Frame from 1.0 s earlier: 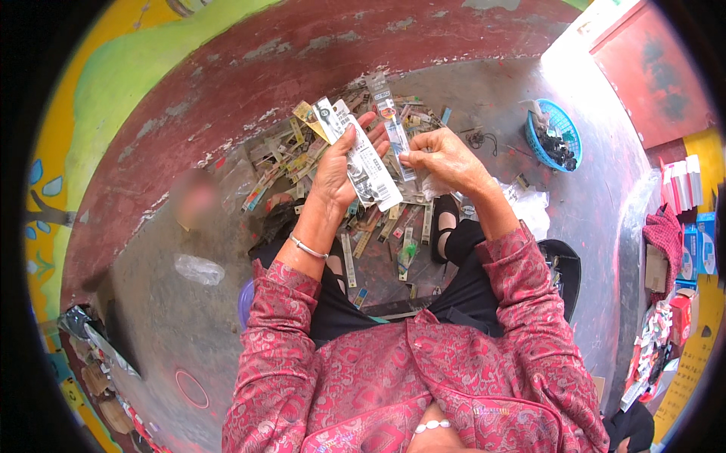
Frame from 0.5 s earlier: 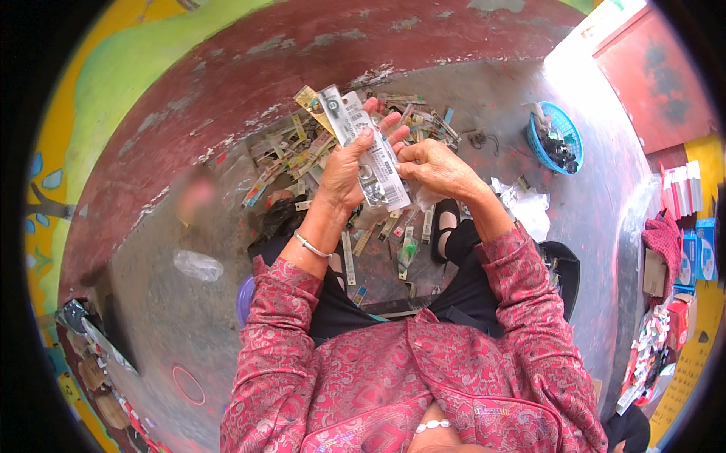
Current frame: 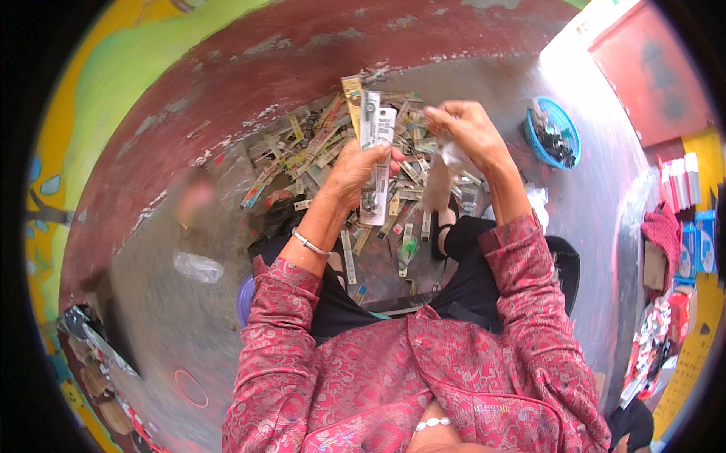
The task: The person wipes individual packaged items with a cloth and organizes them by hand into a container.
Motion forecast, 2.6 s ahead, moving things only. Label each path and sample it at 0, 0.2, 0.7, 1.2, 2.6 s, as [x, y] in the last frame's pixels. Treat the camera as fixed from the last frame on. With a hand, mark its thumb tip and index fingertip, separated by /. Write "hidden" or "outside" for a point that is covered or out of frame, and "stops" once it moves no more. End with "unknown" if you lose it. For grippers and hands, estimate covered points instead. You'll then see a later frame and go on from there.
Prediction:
bunch of white packaged items: [374, 159] [396, 183] [402, 189] [407, 192] [339, 151]
yellow narrow packet: [354, 108] [394, 130] [394, 135] [413, 146] [356, 125]
thin whitish wiping cloth: [444, 172] [444, 159] [446, 163] [464, 148] [425, 202]
left hand: [388, 147]/[394, 144] [415, 169]/[420, 170] [412, 165]/[428, 160] [418, 200]/[432, 182] [349, 121]/[356, 123]
right hand: [425, 118]/[426, 129] [412, 123]/[418, 122] [419, 121]/[421, 124] [434, 118]/[433, 115] [384, 181]/[397, 199]

